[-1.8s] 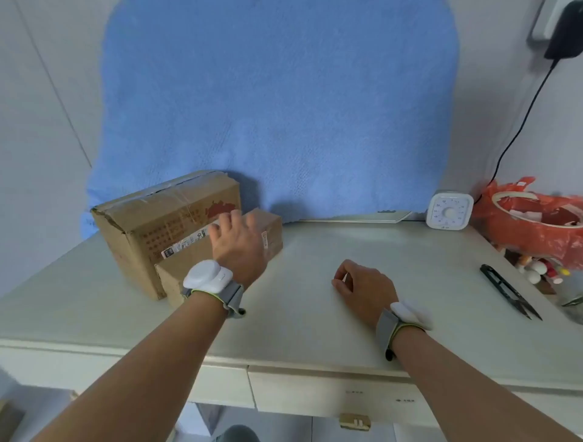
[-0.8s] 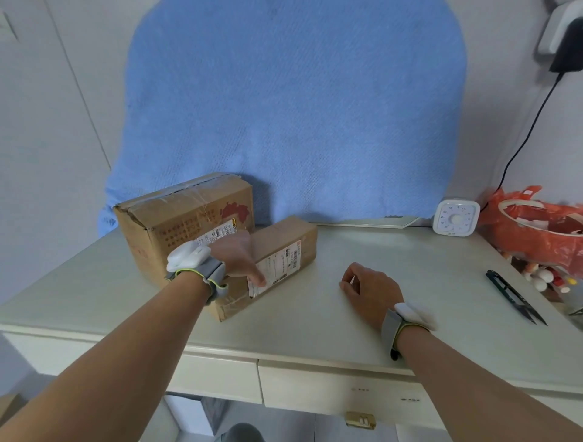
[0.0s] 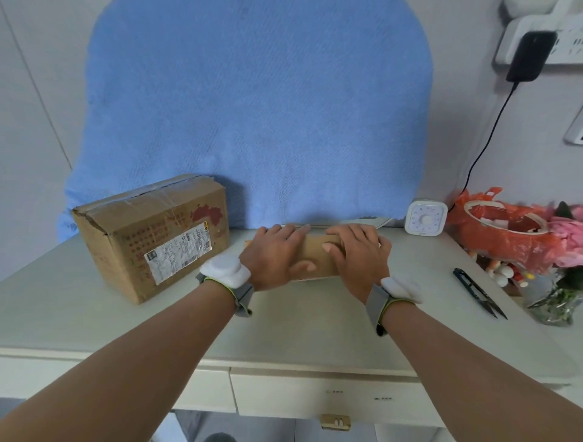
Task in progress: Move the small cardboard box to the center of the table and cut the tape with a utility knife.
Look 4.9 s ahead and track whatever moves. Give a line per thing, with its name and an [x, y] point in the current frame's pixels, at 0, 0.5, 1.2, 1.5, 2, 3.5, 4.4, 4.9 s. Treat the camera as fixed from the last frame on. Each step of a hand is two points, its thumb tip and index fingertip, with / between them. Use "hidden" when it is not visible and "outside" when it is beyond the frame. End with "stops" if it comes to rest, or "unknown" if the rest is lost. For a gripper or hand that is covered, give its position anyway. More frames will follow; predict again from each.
small long cardboard box: [314, 254] [311, 270] [341, 262] [341, 260] [342, 260] [322, 270] [339, 262] [344, 262]
dark green snips (cutting tool): [479, 293] [479, 293] [479, 293] [479, 293] [415, 282] [317, 222] [360, 216] [371, 215]
left hand: [313, 262]/[307, 223] [294, 263]/[304, 242] [329, 261]/[315, 246] [337, 261]/[321, 240] [334, 261]/[320, 244] [315, 247]/[303, 239] [331, 250]/[324, 233] [348, 252]/[326, 237]
right hand: [329, 242]/[329, 231] [333, 254]/[333, 242] [387, 254]/[394, 237] [431, 289]/[453, 273] [418, 284]/[422, 276] [308, 235]/[314, 229] [348, 230]/[355, 226] [362, 228]/[366, 223]

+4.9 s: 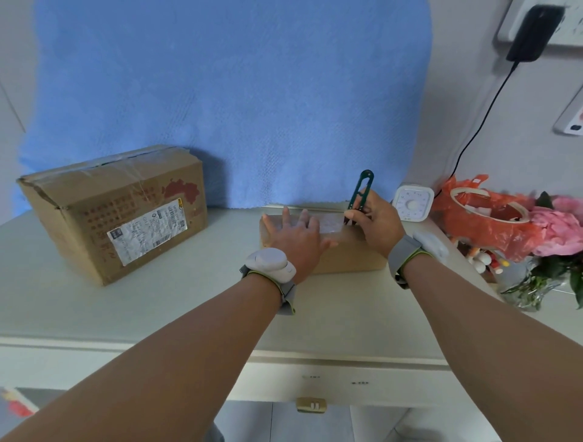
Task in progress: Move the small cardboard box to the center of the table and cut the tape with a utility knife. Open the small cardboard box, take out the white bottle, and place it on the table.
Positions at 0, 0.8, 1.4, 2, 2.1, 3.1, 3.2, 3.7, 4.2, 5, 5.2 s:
dark green snips (cutting tool): [359, 197] [400, 196] [377, 186] [334, 194] [332, 194] [426, 215] [417, 240] [412, 275] hidden hidden hidden
left hand: [333, 235]/[310, 220] [334, 241]/[325, 218] [335, 241]/[323, 216] [335, 244]/[315, 210] [335, 244]/[315, 211] [334, 243]/[315, 211] [333, 243]/[315, 211] [333, 240]/[314, 214] [308, 207]/[294, 226] [323, 238]/[303, 215] [324, 241]/[301, 207]
right hand: [348, 211]/[352, 206] [384, 209]/[387, 203] [360, 202]/[365, 200] [326, 209]/[329, 206] [324, 209]/[329, 207] [407, 223]/[418, 222] [405, 242]/[410, 249] [352, 237]/[355, 216] [344, 248]/[350, 218] [344, 242]/[349, 240] [350, 241]/[371, 226]

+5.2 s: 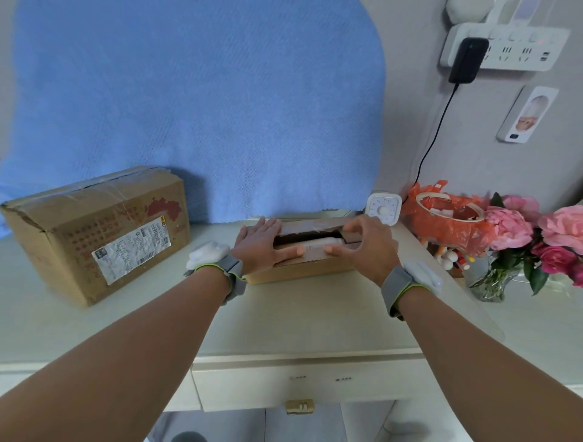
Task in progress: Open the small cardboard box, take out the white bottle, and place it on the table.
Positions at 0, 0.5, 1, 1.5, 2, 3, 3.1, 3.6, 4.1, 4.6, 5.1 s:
small long cardboard box: [303, 253] [308, 249] [306, 245] [308, 251] [312, 250] [311, 251] [312, 251] [306, 254] [306, 252] [306, 252] [292, 251]
white and orange spray bottle: hidden [308, 245] [308, 245] [308, 245] [308, 245] [308, 245] [308, 245] [302, 244] [306, 236] [301, 231] [295, 224]
left hand: [302, 248]/[280, 218] [301, 257]/[267, 208] [284, 239]/[255, 210] [276, 228]/[256, 217] [261, 223]/[256, 214] [263, 226]/[255, 215] [263, 226]/[255, 215] [261, 228]/[259, 212] [263, 227]/[262, 213] [263, 226]/[262, 211] [261, 226]/[256, 208]
right hand: [325, 247]/[344, 231] [346, 233]/[356, 209] [341, 220]/[346, 216] [328, 244]/[363, 220] [373, 227]/[367, 236] [358, 247]/[347, 231] [351, 245]/[341, 229] [322, 240]/[328, 230] [313, 237]/[317, 231] [298, 230]/[311, 225] [277, 241]/[293, 226]

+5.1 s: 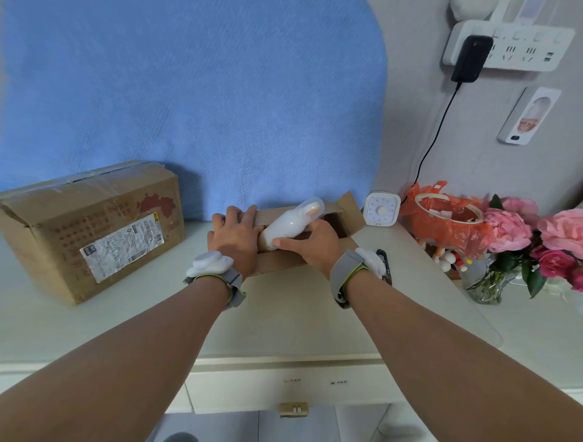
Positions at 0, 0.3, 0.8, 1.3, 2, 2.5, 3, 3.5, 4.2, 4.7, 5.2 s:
small long cardboard box: [288, 252] [283, 247] [259, 257] [270, 243] stops
white and orange spray bottle: [291, 223] [309, 203] [330, 187] [321, 160] [333, 134] [317, 127] [320, 140] [319, 143] [345, 150] [323, 150] [334, 167]
left hand: [257, 225]/[253, 206] [252, 226]/[248, 215] [232, 239]/[226, 222] [305, 160]/[318, 189] [325, 148]/[368, 183] [296, 132]/[345, 171] [300, 139]/[352, 176] [305, 130]/[358, 174] [336, 144]/[375, 171] [311, 129]/[336, 129] [329, 174]/[345, 199]
right hand: [273, 240]/[290, 225] [299, 206]/[310, 193] [324, 176]/[329, 180] [317, 151]/[318, 157] [337, 115]/[307, 144] [344, 104]/[304, 145] [316, 135]/[317, 142] [341, 112]/[313, 155] [364, 125]/[304, 136] [323, 144]/[302, 156] [331, 150]/[322, 166]

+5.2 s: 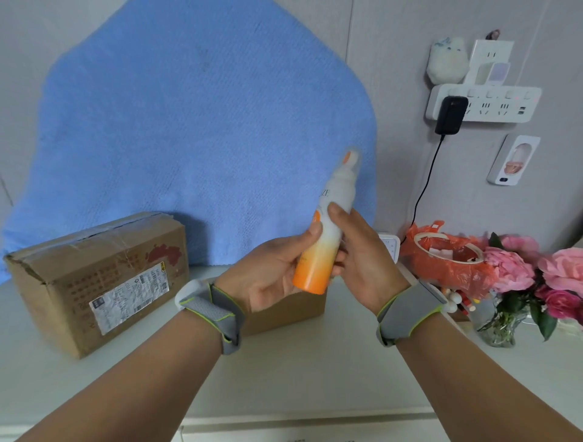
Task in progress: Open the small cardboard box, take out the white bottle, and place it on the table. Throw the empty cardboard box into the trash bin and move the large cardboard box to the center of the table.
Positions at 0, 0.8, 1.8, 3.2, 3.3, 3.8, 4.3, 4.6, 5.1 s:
small long cardboard box: [278, 312] [278, 312] [278, 312] [278, 312] [278, 312] [278, 312] [278, 312] [203, 305] [140, 356]
white and orange spray bottle: [328, 223] [353, 216] [347, 247] [309, 234] [309, 234] [305, 237] stops
left hand: [324, 229]/[341, 249] [353, 263]/[345, 241] [297, 261]/[301, 253] [306, 268]/[297, 260] [306, 268]/[296, 260] [312, 275]/[301, 269] [285, 276]/[292, 259] [240, 278]/[246, 272] [192, 288]/[206, 284]
right hand: [324, 207]/[318, 220] [354, 219]/[344, 208] [334, 265]/[340, 253] [303, 265]/[311, 254] [302, 266]/[312, 254] [307, 274]/[323, 262] [296, 293]/[294, 294] [287, 288]/[286, 289] [242, 298]/[250, 278]

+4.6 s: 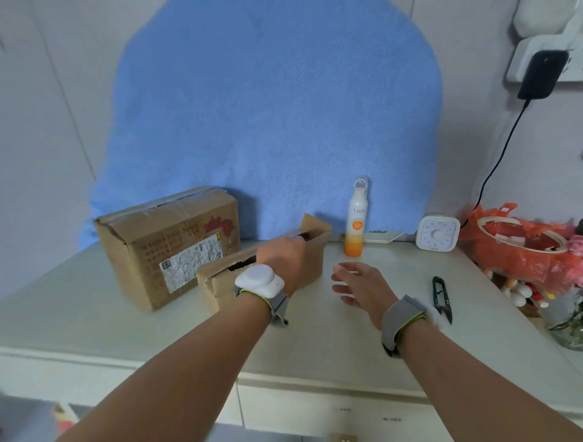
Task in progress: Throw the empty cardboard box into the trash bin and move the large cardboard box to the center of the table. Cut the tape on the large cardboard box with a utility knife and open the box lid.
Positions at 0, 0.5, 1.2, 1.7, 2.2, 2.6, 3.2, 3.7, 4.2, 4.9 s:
small long cardboard box: [260, 270] [241, 277] [19, 376] hidden hidden hidden hidden hidden hidden hidden
large cardboard box with red print and label: [170, 246] [170, 246] [170, 246] [170, 246] [170, 246] [184, 245] [210, 250] [303, 263] [314, 262] [314, 262]
dark green snips (cutting tool): [442, 298] [442, 298] [442, 298] [442, 298] [442, 298] [442, 298] [442, 298] [442, 298] [422, 292] [397, 284]
left hand: [288, 251]/[294, 247] [246, 256]/[259, 253] outside [73, 291]/[74, 298] [173, 224]/[166, 207] [190, 240]/[155, 213] [217, 233]/[194, 203] [313, 242]/[291, 210] [312, 212]/[308, 205] [316, 212]/[314, 203]
right hand: [334, 264]/[333, 265] [292, 269]/[298, 252] [49, 369]/[96, 313] [134, 320]/[131, 322] [210, 267]/[213, 258] [212, 217]/[230, 209] [263, 202]/[270, 226] [381, 216]/[381, 237] [406, 259]/[413, 264] [405, 287]/[407, 289]

